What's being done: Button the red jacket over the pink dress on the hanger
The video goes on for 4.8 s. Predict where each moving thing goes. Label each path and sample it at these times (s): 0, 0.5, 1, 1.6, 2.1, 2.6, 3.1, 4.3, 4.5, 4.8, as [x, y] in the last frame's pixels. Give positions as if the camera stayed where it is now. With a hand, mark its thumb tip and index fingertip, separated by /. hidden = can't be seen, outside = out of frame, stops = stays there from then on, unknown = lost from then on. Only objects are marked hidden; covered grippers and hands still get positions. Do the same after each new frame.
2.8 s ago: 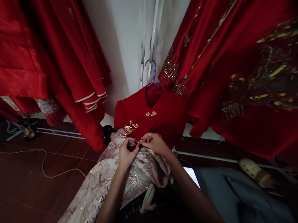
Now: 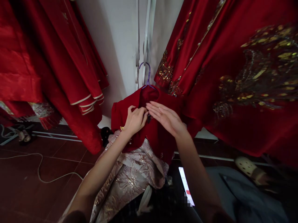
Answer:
red jacket with flower buttons: [150, 127] [146, 106] [124, 134] [116, 137] stops
pink brocade dress: [129, 173] [129, 173] [131, 159] [134, 160] [132, 161] [138, 162] [132, 160] stops
left hand: [146, 115]/[147, 113] [113, 107]/[113, 99] [119, 125]/[119, 121] [125, 104]/[124, 104] [113, 120]/[112, 123] [141, 118]/[143, 117] [138, 122]/[138, 122] [112, 114]/[114, 115] [112, 115]/[113, 115] [112, 113]/[113, 113]
right hand: [158, 110]/[151, 104] [159, 103]/[167, 103] [174, 105]/[178, 110] [179, 102]/[177, 101] [186, 110]/[184, 110] [166, 111]/[164, 111] [198, 104]/[198, 101] [178, 93]/[177, 92] stops

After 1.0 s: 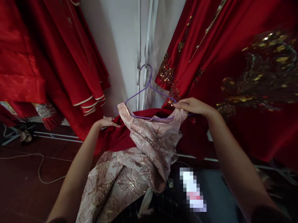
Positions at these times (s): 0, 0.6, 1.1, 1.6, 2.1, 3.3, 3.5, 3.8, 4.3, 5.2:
red jacket with flower buttons: [125, 135] [117, 137] stops
pink brocade dress: [133, 160] [135, 161] [133, 162] [139, 162] [134, 161] stops
left hand: [120, 126]/[120, 122] [126, 105]/[125, 105] [114, 120]/[113, 123] [142, 119]/[144, 118] [139, 123]/[139, 124] [114, 115]/[115, 116] [114, 116]/[114, 116] [113, 114]/[114, 114] [112, 116]/[113, 116] [110, 117]/[112, 116]
right hand: [175, 107]/[179, 111] [180, 103]/[178, 102] [187, 111]/[185, 112] [167, 112]/[165, 112] [199, 105]/[199, 103] [179, 95]/[178, 94] stops

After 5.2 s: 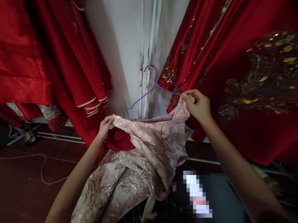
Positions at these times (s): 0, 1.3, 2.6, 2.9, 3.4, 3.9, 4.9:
red jacket with flower buttons: [119, 140] [119, 140] [119, 140] [121, 140] [122, 140] [120, 135] [127, 125]
left hand: [113, 118]/[115, 118] [120, 113]/[121, 114] [126, 105]/[127, 106] [123, 131]/[124, 124] [120, 134]/[121, 126] [120, 116]/[120, 116] [137, 106]/[134, 109]
right hand: [184, 96]/[183, 95] [182, 96]/[182, 95] [177, 100]/[176, 101] stops

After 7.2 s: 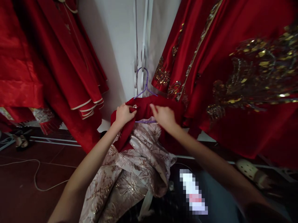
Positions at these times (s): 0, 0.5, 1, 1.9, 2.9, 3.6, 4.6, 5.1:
red jacket with flower buttons: [145, 112] [144, 110] [145, 115] [145, 122] stops
left hand: [135, 111]/[132, 111] [122, 110]/[121, 112] [138, 119]/[137, 118] [140, 131]/[143, 127] [141, 132]/[143, 131] [144, 134]/[145, 126] [151, 140]/[151, 136] [128, 124]/[127, 124]
right hand: [151, 108]/[154, 115] [159, 116]/[163, 113] [154, 118]/[152, 118] [146, 128]/[144, 123] [144, 130]/[142, 122] [145, 130]/[144, 116] [149, 124]/[146, 113] [151, 135]/[146, 132]

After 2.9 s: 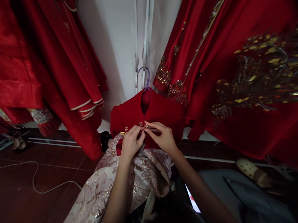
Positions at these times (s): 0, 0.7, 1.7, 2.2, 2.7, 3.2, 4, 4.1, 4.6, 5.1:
left hand: [144, 133]/[146, 131] [147, 134]/[148, 127] [155, 141]/[154, 136] [130, 124]/[129, 125] [142, 137]/[144, 140] [138, 133]/[137, 132] [131, 132]/[129, 128] stops
right hand: [147, 130]/[145, 122] [148, 130]/[147, 116] [152, 124]/[149, 113] [155, 135]/[150, 132] [145, 138]/[145, 131] [148, 134]/[147, 133] [135, 129]/[136, 125] [134, 129]/[134, 126] [136, 129]/[136, 127] [135, 130]/[133, 128]

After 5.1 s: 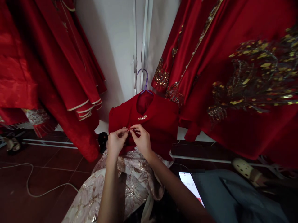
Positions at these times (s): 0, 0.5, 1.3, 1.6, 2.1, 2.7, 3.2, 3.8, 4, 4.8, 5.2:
left hand: [128, 133]/[128, 130] [126, 138]/[127, 132] [126, 141]/[127, 140] [123, 143]/[124, 142] [125, 143]/[127, 141] [124, 145]/[125, 140] [127, 144]/[126, 142] [129, 143]/[127, 143] [135, 145]/[134, 144] [126, 131]/[128, 129] [128, 131]/[129, 130]
right hand: [133, 131]/[131, 129] [138, 132]/[136, 128] [149, 144]/[148, 143] [130, 142]/[130, 140] [129, 141]/[128, 138] [129, 144]/[130, 139] [141, 137]/[140, 136] [135, 144]/[134, 140] [136, 147]/[134, 140] [146, 152]/[140, 146] [145, 151]/[140, 145]

